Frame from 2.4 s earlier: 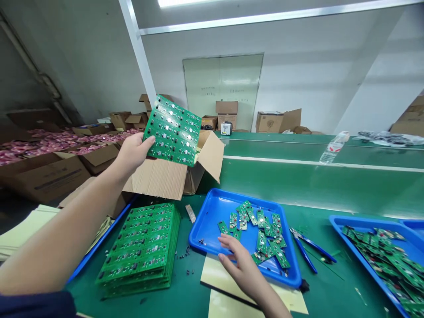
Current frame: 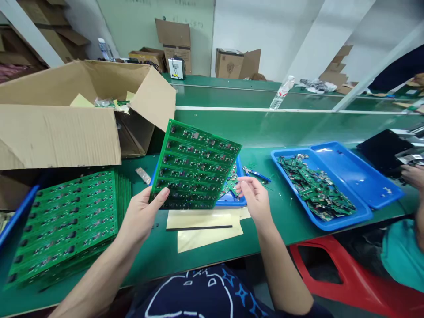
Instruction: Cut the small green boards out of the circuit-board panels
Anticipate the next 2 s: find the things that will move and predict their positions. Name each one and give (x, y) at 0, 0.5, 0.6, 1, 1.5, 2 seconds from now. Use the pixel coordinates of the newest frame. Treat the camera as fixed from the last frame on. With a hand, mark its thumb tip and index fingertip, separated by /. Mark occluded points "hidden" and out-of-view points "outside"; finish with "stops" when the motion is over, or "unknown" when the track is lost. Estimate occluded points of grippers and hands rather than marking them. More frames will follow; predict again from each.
green circuit-board panel: (195, 168) (197, 217) (195, 221) (193, 218) (182, 187) (177, 187)
blue-handled cutting pliers: (254, 174) (254, 174) (251, 176) (263, 173) (225, 204) (218, 209)
left hand: (170, 189)/(172, 186) (179, 221)/(181, 220) (179, 226)/(180, 225) (178, 222)/(178, 217) (171, 206)/(165, 200) (168, 207)/(161, 202)
right hand: (242, 183)/(235, 182) (255, 185)/(261, 173) (254, 186)/(261, 173) (269, 176)/(263, 175) (250, 219)/(229, 211) (235, 223)/(221, 222)

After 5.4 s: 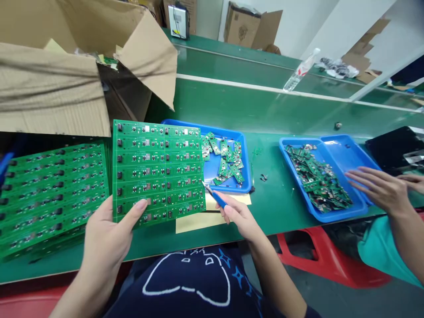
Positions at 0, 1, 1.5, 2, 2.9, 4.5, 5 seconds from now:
green circuit-board panel: hidden (147, 167) (155, 162) (140, 213) hidden hidden (180, 199)
blue-handled cutting pliers: (216, 197) (214, 204) (219, 194) (134, 50) (215, 177) (226, 183) (227, 184)
thin green edge strip: hidden hidden (205, 148) outside hidden hidden hidden
right hand: (224, 206)/(213, 193) (224, 212)/(212, 198) (220, 204)/(218, 189) (132, 62)/(144, 66) (210, 193)/(204, 176) (233, 191)/(219, 184) (236, 192)/(220, 186)

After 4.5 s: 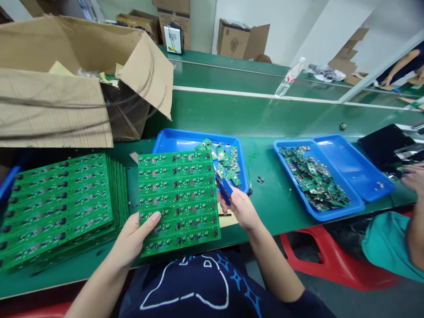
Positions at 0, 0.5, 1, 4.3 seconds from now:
green circuit-board panel: hidden (180, 203) (179, 204) (160, 195)
blue-handled cutting pliers: (223, 186) (224, 187) (225, 185) (220, 201)
right hand: (230, 194)/(217, 188) (233, 195)/(217, 190) (230, 195)/(221, 187) (227, 211)/(212, 207)

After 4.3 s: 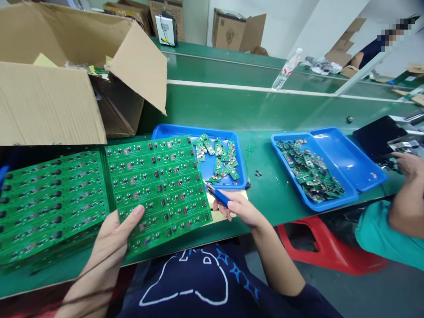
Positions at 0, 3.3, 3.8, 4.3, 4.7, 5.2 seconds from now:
green circuit-board panel: (158, 191) (167, 197) (193, 179) (194, 166) (197, 164) (169, 173)
blue-handled cutting pliers: (218, 195) (259, 165) (262, 167) stops
left hand: (148, 205)/(137, 218) (163, 200)/(163, 207) (138, 162)/(178, 174) (179, 167)/(174, 169) (182, 161)/(177, 164) (170, 171)/(168, 173)
right hand: (225, 204)/(210, 202) (251, 166)/(261, 157) (218, 160)/(214, 161) (208, 166)/(213, 161) (213, 163)/(216, 160) (227, 167)/(225, 169)

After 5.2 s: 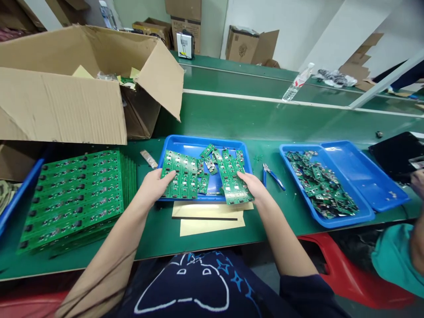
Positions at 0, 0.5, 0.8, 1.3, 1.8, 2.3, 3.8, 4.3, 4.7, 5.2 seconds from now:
green circuit-board section: (233, 180) (207, 168) (206, 181) (208, 178) (224, 171) (212, 179) (213, 174) hidden hidden hidden
small green circuit-board section: hidden hidden hidden hidden (197, 176) hidden (197, 174) (204, 170) (209, 167) (210, 163)
left hand: (180, 173)/(178, 174) (197, 172)/(200, 172) (198, 173)/(199, 171) (202, 169)/(193, 172) (203, 167)/(184, 160) (214, 176)/(207, 187) (203, 176)/(188, 170) (210, 167)/(203, 172) (211, 163)/(208, 169) (209, 159)/(209, 164)
right hand: (235, 173)/(232, 175) (214, 171)/(208, 166) (225, 168)/(219, 165) (217, 171)/(220, 176) (232, 165)/(228, 166) (219, 168)/(224, 180) (226, 166)/(229, 163) (213, 158)/(213, 165) (214, 158)/(218, 168) (214, 157)/(214, 163)

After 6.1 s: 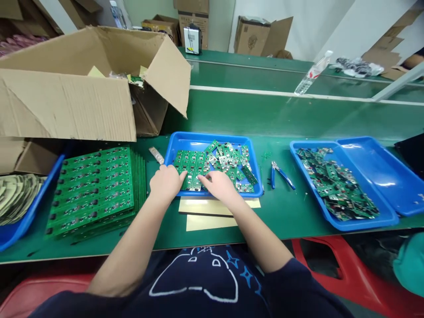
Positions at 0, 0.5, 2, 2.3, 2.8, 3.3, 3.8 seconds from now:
green circuit-board panel: (189, 170) (203, 151) (209, 173) (190, 172) (197, 173) (185, 167) (185, 167)
small green circuit-board section: hidden hidden hidden (223, 170) (217, 165) (209, 175) (215, 171)
left hand: (186, 171)/(171, 173) (183, 158)/(183, 161) (202, 167)/(193, 173) (187, 158)/(175, 162) (205, 167)/(206, 167) (209, 171)/(205, 173) (210, 164)/(200, 168)
right hand: (199, 177)/(207, 185) (207, 165)/(213, 169) (216, 169)/(224, 172) (229, 161)/(228, 166) (221, 160)/(217, 162) (217, 165)/(221, 174) (222, 160)/(224, 170)

